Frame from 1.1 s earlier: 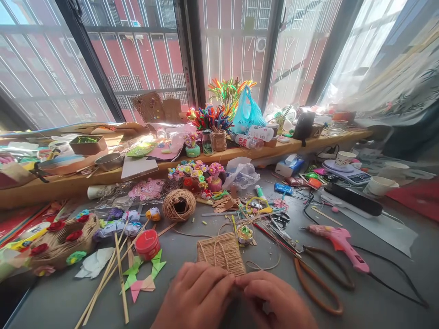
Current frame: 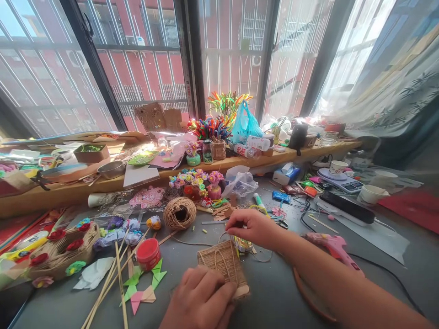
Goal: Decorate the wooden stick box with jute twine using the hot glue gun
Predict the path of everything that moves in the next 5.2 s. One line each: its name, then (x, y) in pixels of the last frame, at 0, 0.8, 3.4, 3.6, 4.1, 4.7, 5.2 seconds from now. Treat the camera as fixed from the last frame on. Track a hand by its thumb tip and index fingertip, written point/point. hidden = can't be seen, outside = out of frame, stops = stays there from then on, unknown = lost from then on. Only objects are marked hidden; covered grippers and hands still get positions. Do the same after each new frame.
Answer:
pink hot glue gun: (333, 245) (333, 245) (313, 278) (300, 267) (302, 266) (302, 265) (300, 263)
translucent glue stick: hidden hidden hidden hidden hidden (320, 216) (408, 276)
loose strand of jute twine: (226, 232) (232, 229) (250, 254) stops
right hand: (226, 231)/(227, 234) (232, 230)/(232, 230) (308, 285)/(294, 267) (298, 277)/(286, 271) (269, 215)/(268, 208) (327, 225)/(328, 228) (354, 258)/(349, 261)

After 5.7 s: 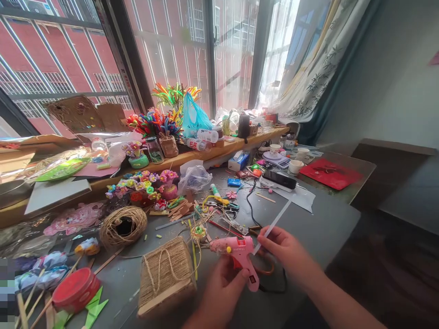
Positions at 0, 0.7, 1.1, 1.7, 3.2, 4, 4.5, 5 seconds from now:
pink hot glue gun: (238, 250) (250, 260) (240, 253) (237, 251) (240, 250) (235, 250) (249, 262) (257, 242)
translucent glue stick: (272, 226) (259, 222) (273, 213) (262, 221) (282, 248) (269, 245) (305, 257) (295, 240)
left hand: (250, 269)/(248, 255) (259, 284)/(254, 273) (252, 275)/(249, 265) (247, 271)/(244, 257) (251, 272)/(253, 263) (248, 271)/(249, 260) (261, 280)/(257, 272) unknown
right hand: (257, 235)/(258, 239) (247, 249)/(241, 238) (266, 229)/(259, 220) (268, 229)/(257, 241) (293, 254)/(286, 259) (280, 247)/(270, 241) (250, 269)/(239, 261) (254, 244)/(246, 256)

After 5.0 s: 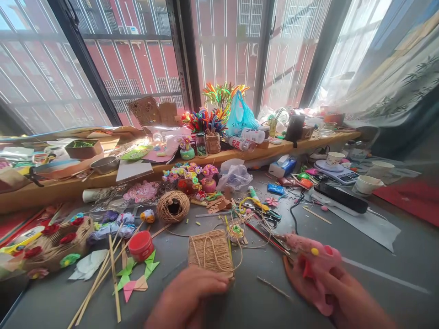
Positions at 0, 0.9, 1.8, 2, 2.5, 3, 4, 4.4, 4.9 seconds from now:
pink hot glue gun: (318, 259) (306, 244) stops
translucent glue stick: (384, 275) (336, 231) (324, 224) stops
loose strand of jute twine: (240, 254) (240, 254) (240, 254) (240, 254) (230, 268) (235, 251) (221, 226) (221, 229) (220, 229)
right hand: (306, 260)/(292, 268) (293, 253)/(303, 259) (257, 270)/(243, 258) (230, 276)/(216, 270) (233, 282)/(222, 285) (237, 256)/(235, 266) (224, 229)/(217, 232) (221, 231)/(221, 234) (219, 230)/(222, 235)

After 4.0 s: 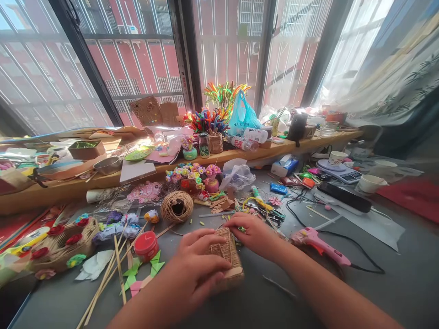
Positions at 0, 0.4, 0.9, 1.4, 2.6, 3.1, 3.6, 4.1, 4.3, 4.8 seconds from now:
pink hot glue gun: (314, 240) (314, 240) (314, 240) (314, 240) (314, 240) (314, 240) (354, 246) (283, 272) (280, 273) (272, 263)
translucent glue stick: (328, 223) (328, 223) (328, 223) (328, 223) (328, 223) (328, 223) (338, 232) (361, 250) (348, 250) (357, 252)
loose strand of jute twine: (226, 226) (228, 229) (227, 230) (229, 226) (230, 224) (231, 249) (225, 256) (231, 265) (231, 259) (225, 243)
left hand: (216, 274)/(231, 275) (220, 293)/(230, 277) (216, 282)/(228, 273) (217, 277)/(228, 273) (224, 268)/(226, 276) (223, 256)/(223, 265) (222, 241)/(220, 246) (225, 269)/(232, 261) (230, 266)/(233, 267) (224, 249)/(224, 253)
right hand: (229, 229)/(222, 232) (227, 231)/(227, 234) (225, 230)/(227, 236) (224, 226)/(227, 231) (227, 222)/(226, 226) (336, 256)/(337, 248) (344, 252)/(334, 249) (277, 289)/(268, 277) (274, 294)/(269, 283) (266, 274)/(259, 263)

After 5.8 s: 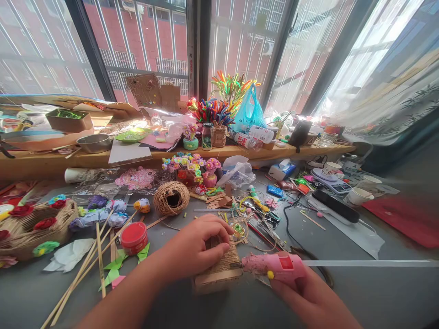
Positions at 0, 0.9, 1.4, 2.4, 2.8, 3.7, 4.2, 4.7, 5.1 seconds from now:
twine-wrapped wooden stick box: (217, 262) (217, 262) (217, 263) (219, 263) (219, 262) (220, 264) (222, 262) (217, 261) (207, 269)
pink hot glue gun: (279, 268) (296, 255) (323, 255) stops
translucent glue stick: (369, 263) (334, 230) (345, 244) stops
loose strand of jute twine: (234, 243) (236, 243) (240, 255) (234, 269) (236, 270) (238, 268) (240, 269) (249, 272) (249, 272)
left hand: (227, 248)/(227, 252) (227, 248)/(227, 253) (230, 260)/(233, 262) (230, 256)/(235, 249) (229, 261)/(235, 249) (229, 268)/(238, 251) (228, 267)/(240, 247) (196, 302)/(184, 234) (194, 307)/(188, 235)
right hand: (270, 273)/(256, 261) (294, 265)/(284, 257) (327, 254)/(334, 255) (249, 281)/(236, 282) (251, 281)/(237, 282) (257, 270)/(250, 270) (249, 264)/(249, 260) (262, 267)/(270, 278) (274, 275)/(275, 283)

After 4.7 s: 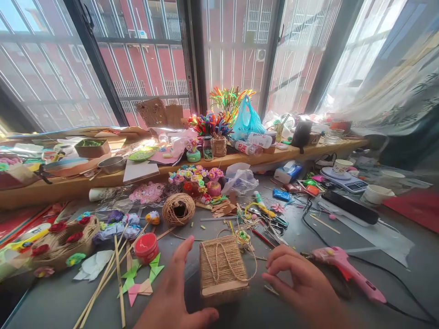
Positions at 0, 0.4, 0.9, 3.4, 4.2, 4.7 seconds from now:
twine-wrapped wooden stick box: (223, 269) (213, 277) stops
loose strand of jute twine: (254, 268) (254, 268) (254, 268) (230, 247) stops
left hand: (205, 310)/(190, 243) (201, 313)/(194, 243) (199, 310)/(192, 254) (197, 297)/(196, 310) (138, 249)/(143, 284) (228, 305)/(228, 298)
right hand: (262, 272)/(271, 283) (273, 280)/(275, 288) (259, 292)/(250, 280) (230, 249)/(230, 252) stops

